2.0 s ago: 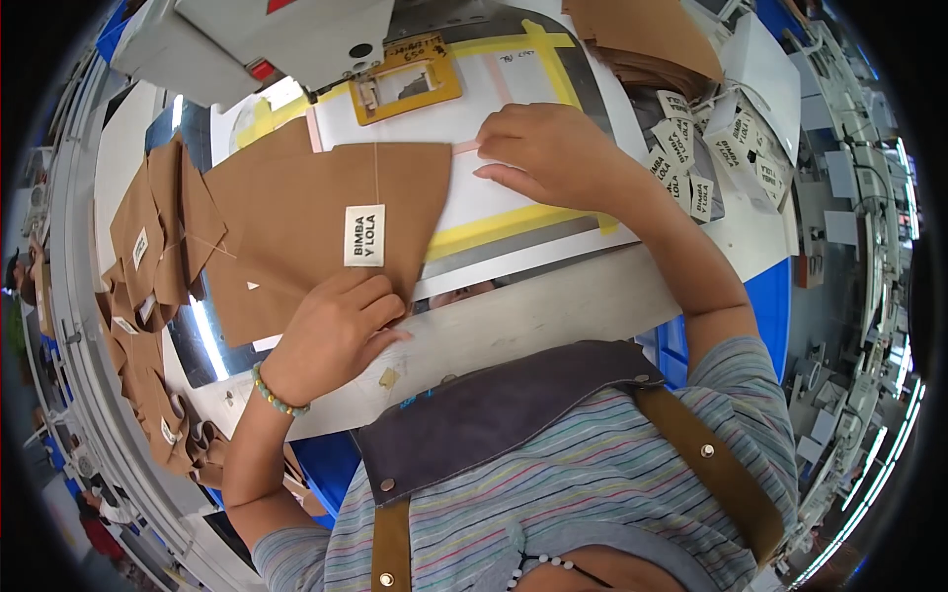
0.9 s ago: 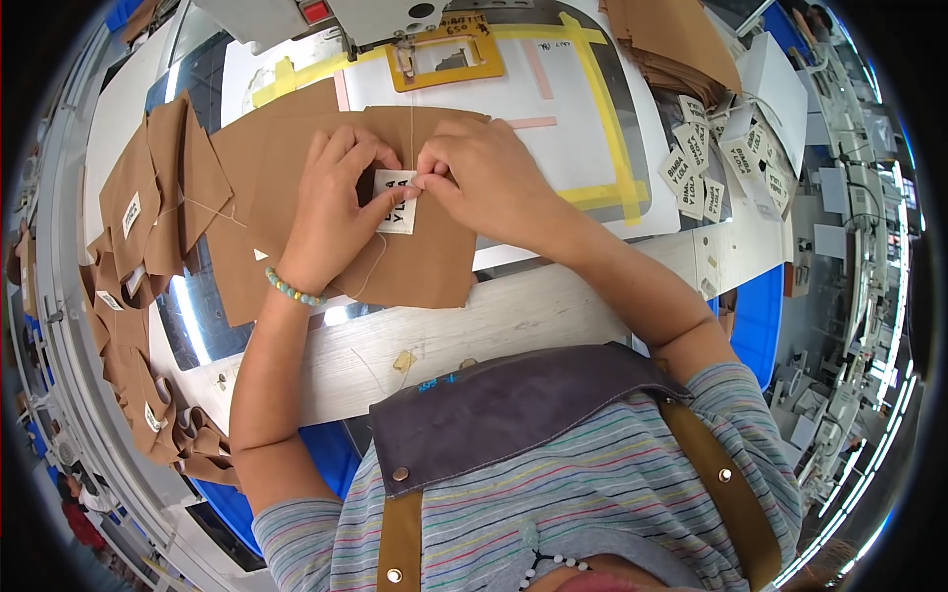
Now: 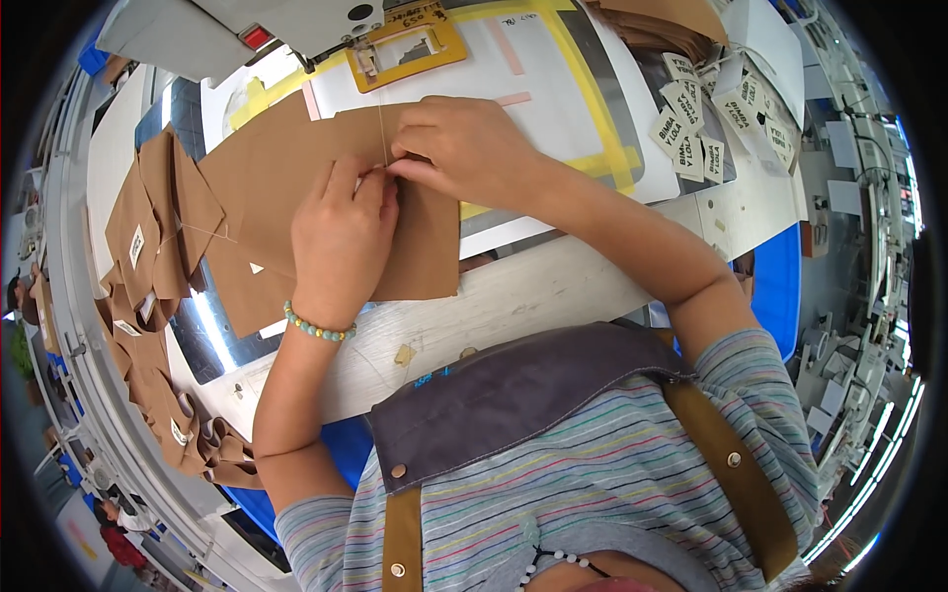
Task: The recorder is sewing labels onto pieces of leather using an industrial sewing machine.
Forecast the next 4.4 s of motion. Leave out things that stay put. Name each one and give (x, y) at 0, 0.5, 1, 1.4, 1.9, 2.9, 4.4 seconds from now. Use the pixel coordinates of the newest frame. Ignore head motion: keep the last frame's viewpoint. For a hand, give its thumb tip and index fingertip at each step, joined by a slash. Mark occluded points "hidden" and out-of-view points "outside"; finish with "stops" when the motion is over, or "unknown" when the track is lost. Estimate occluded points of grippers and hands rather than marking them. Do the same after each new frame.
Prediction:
left hand: (385, 190)/(381, 176) (383, 199)/(379, 181) (374, 192)/(372, 179) (377, 186)/(374, 175) (370, 170)/(373, 167) (376, 175)/(377, 164) (375, 168)/(372, 165)
right hand: (399, 171)/(406, 154) (409, 177)/(410, 165) (418, 173)/(416, 173) (411, 167)/(410, 164) (426, 174)/(409, 164) (422, 176)/(417, 171) (418, 178)/(420, 176)

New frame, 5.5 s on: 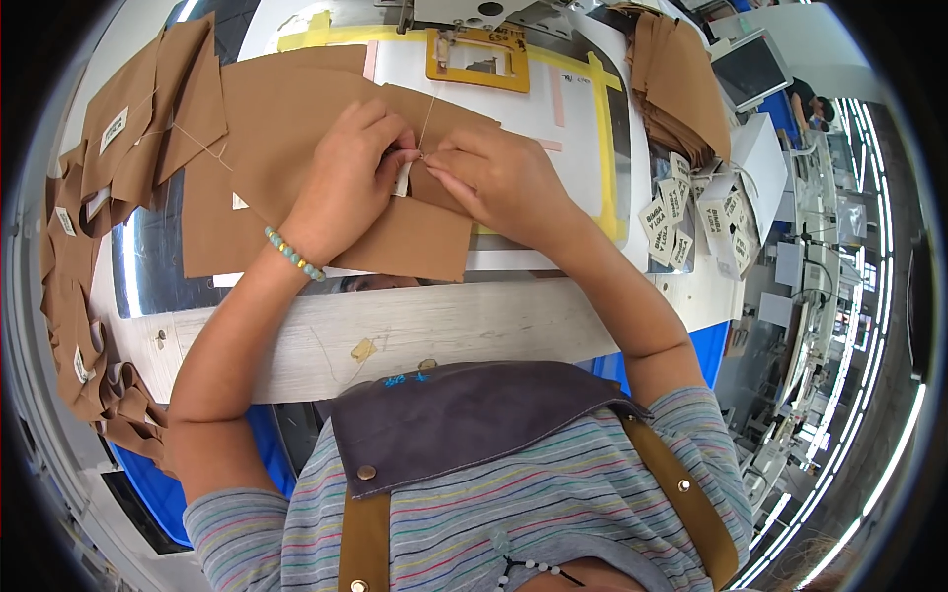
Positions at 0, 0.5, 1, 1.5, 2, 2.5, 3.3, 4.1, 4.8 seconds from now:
left hand: (405, 153)/(403, 147) (403, 152)/(402, 148) (403, 154)/(401, 150) (402, 150)/(401, 147) (406, 152)/(403, 148) (385, 156)/(381, 157) (388, 160)/(385, 160) (389, 161)/(386, 158) (397, 158)/(392, 156)
right hand: (437, 178)/(438, 167) (435, 169)/(443, 167) (435, 169)/(437, 166) (441, 173)/(448, 174) (432, 165)/(439, 167) (634, 180)/(639, 177) (760, 169)/(759, 165) (865, 170)/(863, 159) (825, 172)/(831, 173)

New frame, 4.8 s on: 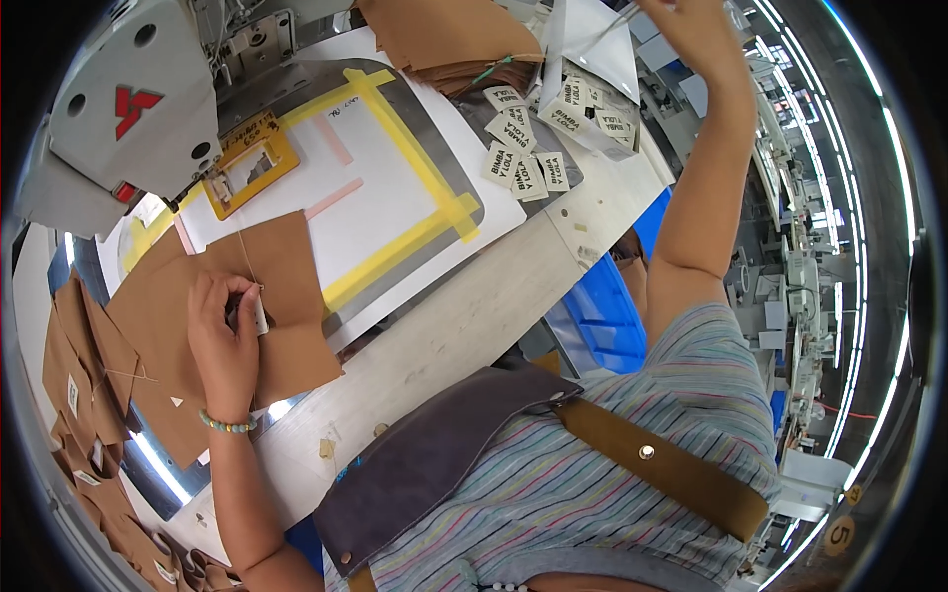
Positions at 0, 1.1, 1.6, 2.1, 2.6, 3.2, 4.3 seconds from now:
brown leather piece with label: (252, 308) (287, 287) (287, 287) (286, 289) (287, 287) (282, 287) (278, 296)
metal thread snips: (616, 24) (309, 237) (303, 248) (303, 246) (305, 245) (304, 245) (342, 223)
left hand: (249, 292)/(245, 294) (283, 264)/(283, 262) (280, 268)/(281, 266) (281, 267)/(280, 266) (280, 268)/(281, 266) (274, 267)/(276, 267) (285, 310)/(272, 274)
right hand: outside (310, 243)/(324, 240) (309, 257)/(326, 247) (307, 251)/(330, 243) (307, 249)/(331, 247) (297, 254)/(324, 244) (336, 248)/(319, 222)

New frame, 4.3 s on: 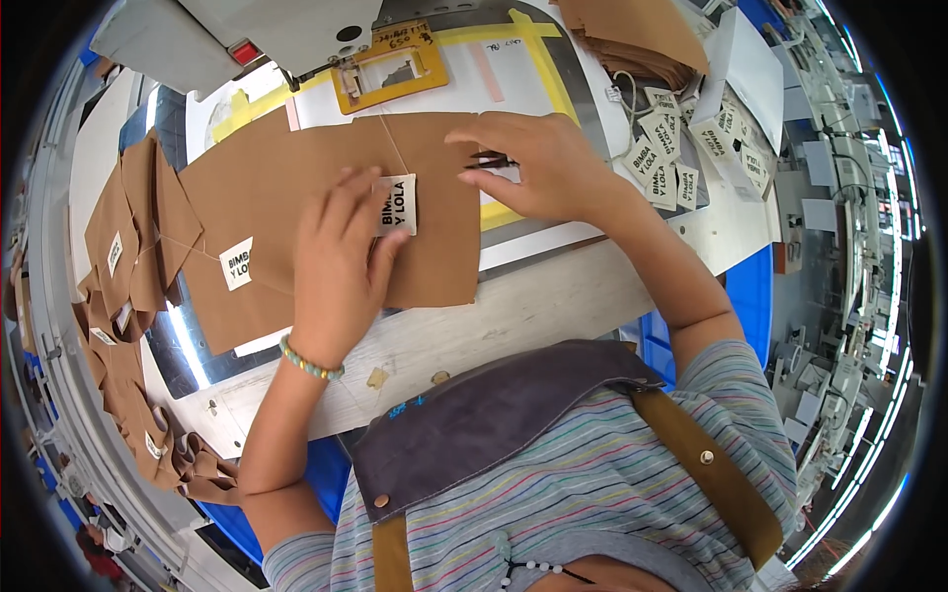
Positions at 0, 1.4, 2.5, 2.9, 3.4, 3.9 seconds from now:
brown leather piece with label: (385, 210) (381, 213) (239, 208) (243, 215) (247, 216) (257, 195)
brown leather piece with label: (234, 266) (236, 265) (156, 245) (162, 247) (170, 250) (179, 254)
metal thread snips: (489, 160) (614, 90) (802, 159) (772, 113) (737, 70) (764, 87)
left hand: (387, 227)/(387, 186) (263, 291)/(238, 260) (152, 276)/(145, 248) (145, 263)/(127, 240) (208, 274)/(184, 246) (234, 253)/(184, 236)
right hand: (465, 182)/(454, 150) (595, 91)/(590, 52) (798, 161)/(808, 142) unknown

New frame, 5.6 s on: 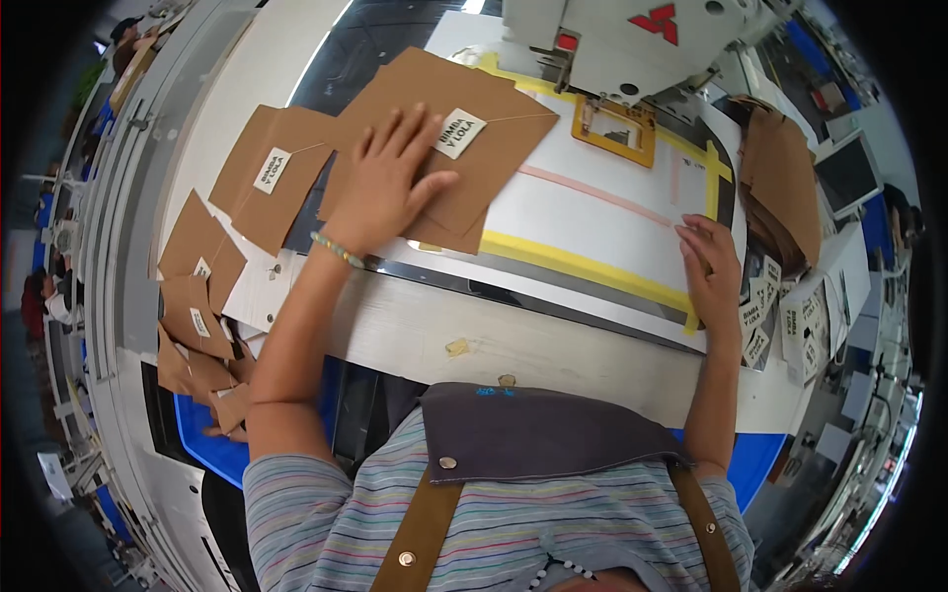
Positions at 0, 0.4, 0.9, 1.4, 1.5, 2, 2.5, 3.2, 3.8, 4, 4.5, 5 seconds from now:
brown leather piece with label: (452, 144) (432, 120) (438, 132) (451, 105) (450, 105) (456, 107) (454, 98) (477, 97) stops
brown leather piece with label: (355, 141) (304, 137) (299, 159) (318, 131) stops
plain brown leather piece: (782, 181) (782, 181) (782, 181) (784, 176) (783, 171) (802, 169) (756, 183) (688, 178) (644, 153) (635, 149) (615, 149) (618, 151)
left hand: (433, 172)/(426, 115) (275, 144)/(269, 128) (355, 143)/(356, 99) (444, 126)/(459, 81) (447, 128)/(462, 81) (446, 148)/(466, 82) (412, 98)/(427, 46) (583, 226)/(619, 192) (558, 228)/(596, 177) (541, 214)/(566, 166) (527, 206)/(544, 159) (519, 200)/(548, 154)
right hand: (691, 250)/(685, 232) (691, 255)/(687, 237) (744, 238)/(745, 215) (776, 223)/(784, 209) (780, 221)/(785, 211) (803, 216)/(806, 206) (706, 222)/(705, 209) (638, 231)/(638, 206) (609, 229)/(632, 174) (610, 225)/(624, 171) (616, 245)/(637, 192) (643, 251)/(664, 203)

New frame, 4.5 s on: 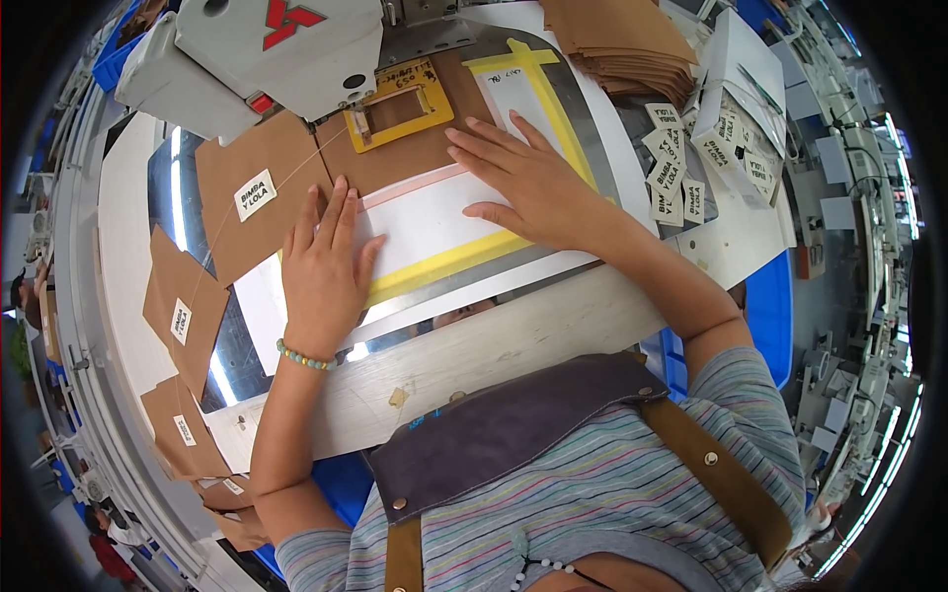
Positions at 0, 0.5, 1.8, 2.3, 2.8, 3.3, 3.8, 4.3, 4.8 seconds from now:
plain brown leather piece: (403, 130) (407, 132) (403, 128) (400, 131) (408, 133) (428, 131) (411, 136) stops
white BIMBA Y LOLA label: hidden hidden hidden hidden hidden hidden (680, 148) (454, 170) (416, 118)
left hand: (370, 240)/(351, 192) (359, 243)/(347, 189) (356, 248)/(349, 195) (352, 246)/(342, 186) (349, 250)/(342, 196) (336, 244)/(332, 196) (355, 249)/(347, 199) (427, 178)/(431, 171) (376, 161)/(375, 153)
right hand: (471, 212)/(456, 148) (500, 198)/(490, 137) (502, 194)/(492, 142) (508, 197)/(488, 145) (500, 203)/(488, 152) (573, 130)/(578, 93) (678, 148)/(679, 137) (455, 159)/(455, 157) (430, 102)/(426, 98)

